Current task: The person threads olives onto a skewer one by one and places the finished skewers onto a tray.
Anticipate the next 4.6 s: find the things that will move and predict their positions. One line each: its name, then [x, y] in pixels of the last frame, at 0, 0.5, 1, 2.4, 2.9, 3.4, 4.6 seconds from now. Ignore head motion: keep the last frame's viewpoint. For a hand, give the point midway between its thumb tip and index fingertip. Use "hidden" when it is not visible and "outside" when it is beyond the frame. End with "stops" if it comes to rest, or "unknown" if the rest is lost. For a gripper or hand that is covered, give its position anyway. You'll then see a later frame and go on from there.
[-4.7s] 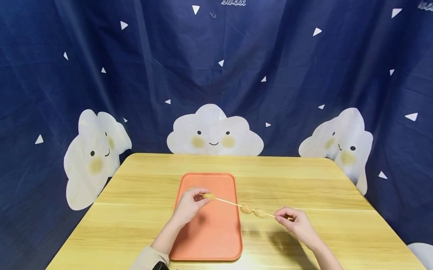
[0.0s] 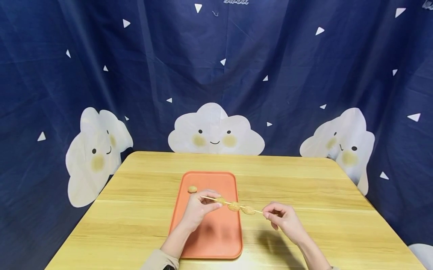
wooden skewer with olives: [239, 206] [239, 208] [239, 207] [253, 208] stops
yellow-green olive: [220, 200] [220, 202] [220, 201] [235, 201] stops
left hand: [220, 202] [220, 203] [219, 202] [193, 185] stops
right hand: [263, 217] [262, 218] [263, 218] [276, 219] stops

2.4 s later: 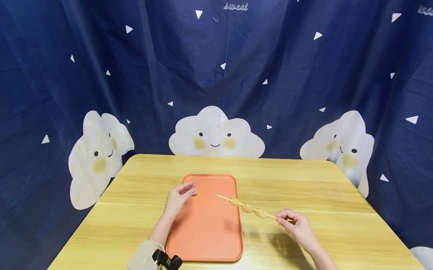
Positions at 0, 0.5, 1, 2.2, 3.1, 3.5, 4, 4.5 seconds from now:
yellow-green olive: [194, 193] [194, 192] [194, 192] [193, 189] [208, 192] [212, 195] stops
left hand: [193, 187] [192, 187] [193, 189] [194, 188] [208, 190] [211, 194] stops

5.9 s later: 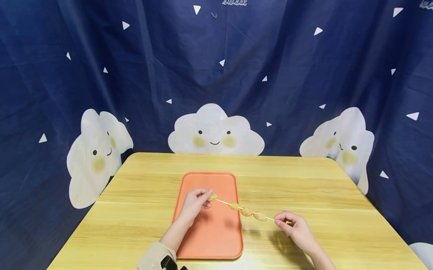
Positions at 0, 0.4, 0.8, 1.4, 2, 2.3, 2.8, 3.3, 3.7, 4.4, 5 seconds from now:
yellow-green olive: [234, 206] [233, 206] [234, 205] [236, 207] [234, 205] [233, 205] [233, 205] [233, 207] [231, 209] [230, 208] [227, 212]
yellow-green olive: [212, 197] [214, 199] [215, 198] [217, 200] [215, 199] [215, 199] [216, 200] [216, 203] [218, 204] [218, 204] [216, 207]
left hand: [211, 195] [213, 196] [215, 199] [217, 203] [216, 202] [215, 202] [216, 203] [217, 206] [219, 207] [218, 207] [216, 210]

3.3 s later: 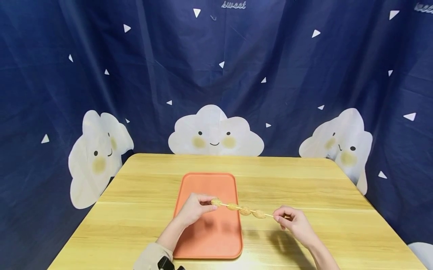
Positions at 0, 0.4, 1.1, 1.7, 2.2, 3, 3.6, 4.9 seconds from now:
wooden skewer with olives: [251, 211] [249, 213] [248, 213] [245, 218] [244, 222] [234, 218] [228, 206] [209, 210]
yellow-green olive: [233, 207] [230, 209] [230, 208] [227, 212] [226, 214] [219, 205] [218, 191] [206, 192]
yellow-green olive: [216, 202] [218, 204] [217, 204] [216, 207] [215, 208] [211, 197] [213, 183] [205, 185]
left hand: [217, 205] [219, 207] [218, 207] [216, 209] [215, 211] [200, 200] [175, 221] [173, 230]
right hand: [274, 219] [272, 221] [270, 221] [268, 228] [267, 233] [253, 240] [236, 229] [209, 227]

